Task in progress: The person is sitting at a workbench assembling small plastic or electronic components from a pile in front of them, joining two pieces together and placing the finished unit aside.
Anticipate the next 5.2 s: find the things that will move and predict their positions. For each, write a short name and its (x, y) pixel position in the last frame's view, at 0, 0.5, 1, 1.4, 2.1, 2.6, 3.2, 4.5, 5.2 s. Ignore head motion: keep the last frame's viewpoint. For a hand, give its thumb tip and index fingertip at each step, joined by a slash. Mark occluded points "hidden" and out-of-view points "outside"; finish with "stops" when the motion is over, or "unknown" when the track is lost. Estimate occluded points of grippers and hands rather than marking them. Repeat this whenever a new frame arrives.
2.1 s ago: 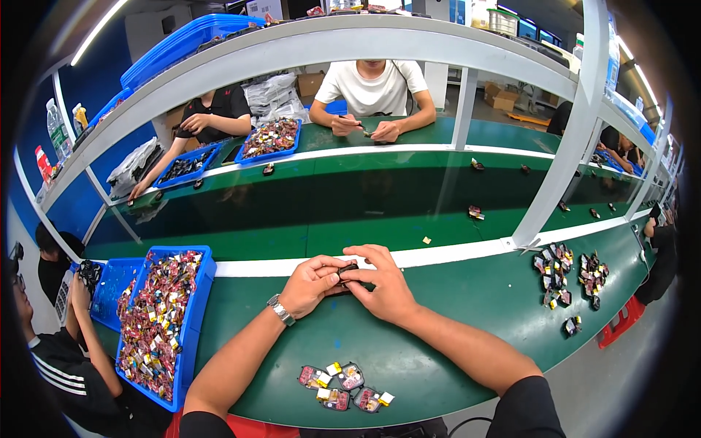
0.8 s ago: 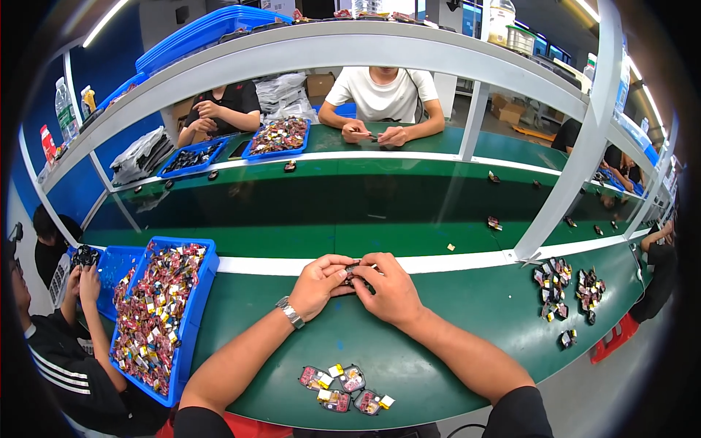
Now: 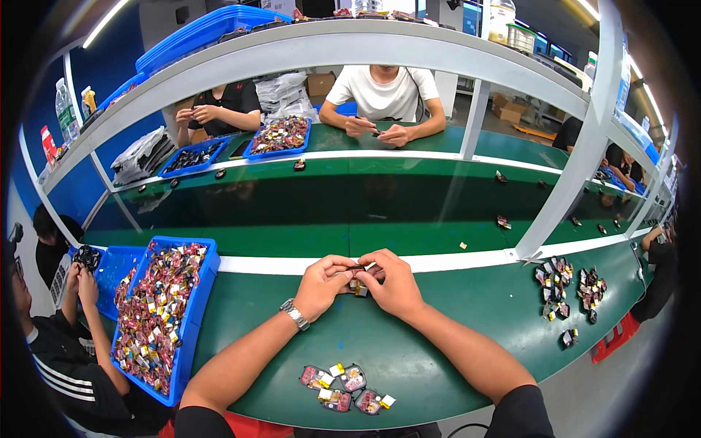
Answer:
black plastic housing with red circuit board and battery: (359, 277) (355, 268) (392, 251) stops
black plastic housing with red circuit board and battery: (352, 378) (352, 378) (352, 378) (348, 370) (347, 299) (348, 293) stops
left hand: (350, 272)/(353, 264) (340, 265)/(341, 253) (327, 257)/(332, 254) (345, 282)/(351, 276) (343, 300)/(345, 286) (344, 295)/(352, 275) (345, 293)/(352, 279) (344, 297)/(351, 283) (339, 293)/(346, 280)
right hand: (360, 273)/(363, 265) (363, 257)/(367, 249) (374, 291)/(378, 277) (359, 366)/(355, 350) (360, 297)/(359, 286) (359, 294)/(357, 288) (362, 298)/(366, 292) (357, 304)/(356, 298) (353, 303)/(346, 294)

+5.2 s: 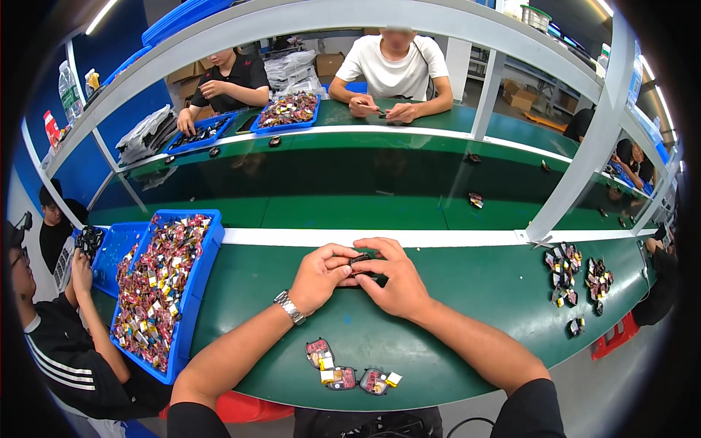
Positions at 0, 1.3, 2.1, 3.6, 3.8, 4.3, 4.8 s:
black plastic housing with red circuit board and battery: (361, 265) (358, 266) (358, 266) (414, 202) (456, 199) stops
black plastic housing with red circuit board and battery: (376, 381) (376, 381) (376, 381) (376, 381) (376, 381) (381, 321) (367, 269)
left hand: (348, 266)/(355, 253) (351, 264)/(356, 253) (351, 265)/(356, 252) (353, 257)/(357, 246) (346, 257)/(351, 245) (363, 275)/(372, 268) (355, 265)/(367, 254)
right hand: (362, 276)/(356, 267) (365, 270)/(362, 261) (368, 269)/(365, 262) (420, 189)/(426, 190) (393, 255)/(404, 258) (381, 335)/(377, 307) (369, 286)/(371, 263)

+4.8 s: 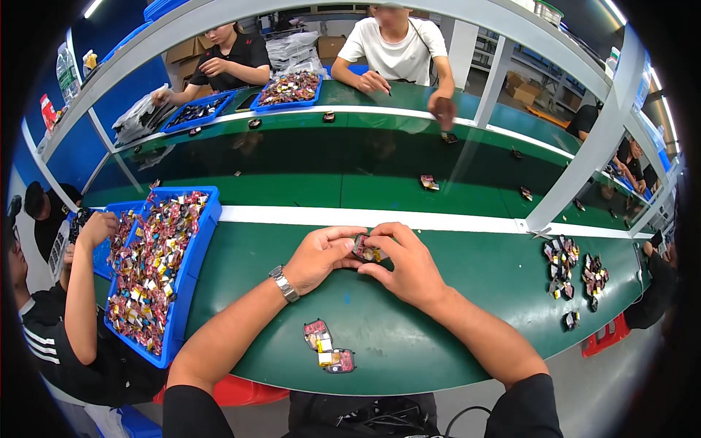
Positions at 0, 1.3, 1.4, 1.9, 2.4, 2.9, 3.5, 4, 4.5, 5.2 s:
black plastic housing with red circuit board and battery: (368, 250) (364, 254) (364, 253) (362, 251) (361, 253) (365, 245) (363, 246) (362, 248) (363, 256) (418, 180)
left hand: (355, 245)/(367, 235) (359, 254)/(369, 237) (357, 254)/(369, 238) (357, 251)/(368, 236) (354, 250)/(366, 236) (354, 247)/(363, 234) (354, 245)/(364, 233) (356, 246)/(363, 235) (358, 248)/(362, 240) (349, 235)/(356, 227)
right hand: (369, 266)/(373, 243) (371, 262)/(372, 255) (370, 263)/(370, 256) (370, 258)/(368, 248) (369, 257)/(364, 249) (370, 255)/(362, 246) (370, 254)/(368, 244) (371, 251)/(369, 241) (369, 249)/(370, 238) (425, 172)/(427, 170)

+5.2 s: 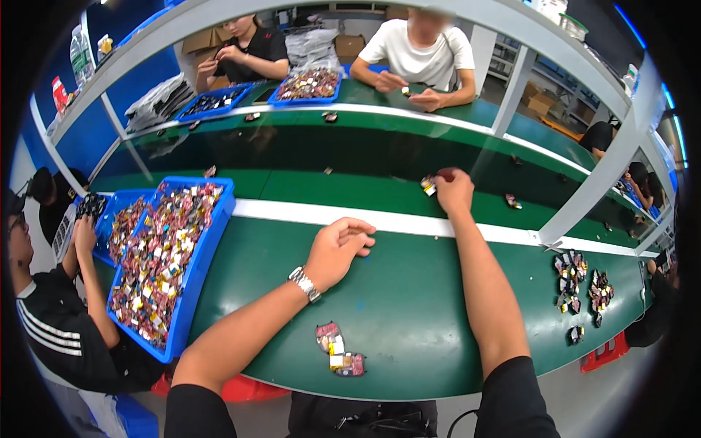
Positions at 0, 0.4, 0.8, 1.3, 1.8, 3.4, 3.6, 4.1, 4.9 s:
black plastic housing with red circuit board and battery: (432, 185) (567, 196) stops
black plastic housing with red circuit board and battery: (329, 337) (329, 337) (349, 287) (373, 249) (368, 243) (372, 251) stops
left hand: (362, 237)/(369, 229) (355, 231)/(362, 224) (348, 224)/(354, 219) (362, 240)/(371, 229) (362, 250)/(369, 228) (365, 253)/(372, 235) (365, 252)/(372, 234) (364, 246)/(365, 244) (364, 249)/(367, 238)
right hand: (439, 177)/(442, 175) (340, 316)/(336, 300) (356, 278)/(358, 274) (364, 257)/(380, 237) (377, 252)/(375, 241) (376, 260)/(376, 255) (376, 257)/(376, 252) stops

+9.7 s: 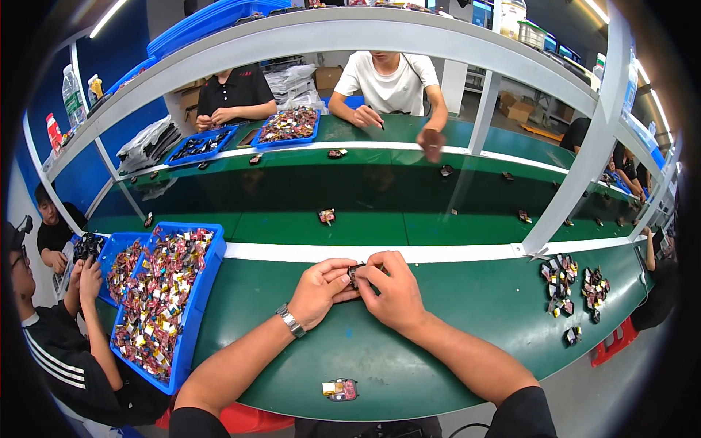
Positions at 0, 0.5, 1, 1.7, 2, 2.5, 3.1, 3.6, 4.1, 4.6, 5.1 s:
black plastic housing with red circuit board and battery: (357, 277) (357, 277) (381, 237) (417, 216) stops
black plastic housing with red circuit board and battery: (326, 217) (326, 217) (326, 217) (337, 217) (337, 275) (369, 275) (345, 280) (356, 280) (358, 282) (365, 280) (372, 279)
left hand: (348, 276)/(355, 264) (348, 276)/(356, 265) (336, 259)/(337, 245) (340, 259)/(345, 256) (338, 259)/(355, 272) (346, 277)/(355, 261) (350, 290)/(361, 269) (353, 292)/(359, 273) (353, 295)/(362, 275) (351, 289)/(359, 273) (349, 285)/(355, 272)
right hand: (362, 280)/(360, 273) (363, 280)/(360, 275) (380, 235)/(381, 223) (353, 221)/(368, 202) (358, 290)/(357, 255) (373, 291)/(367, 264) (372, 303)/(361, 290) (370, 298)/(365, 290) (368, 296)/(368, 291) (366, 292)/(366, 287) (362, 291)/(359, 283)

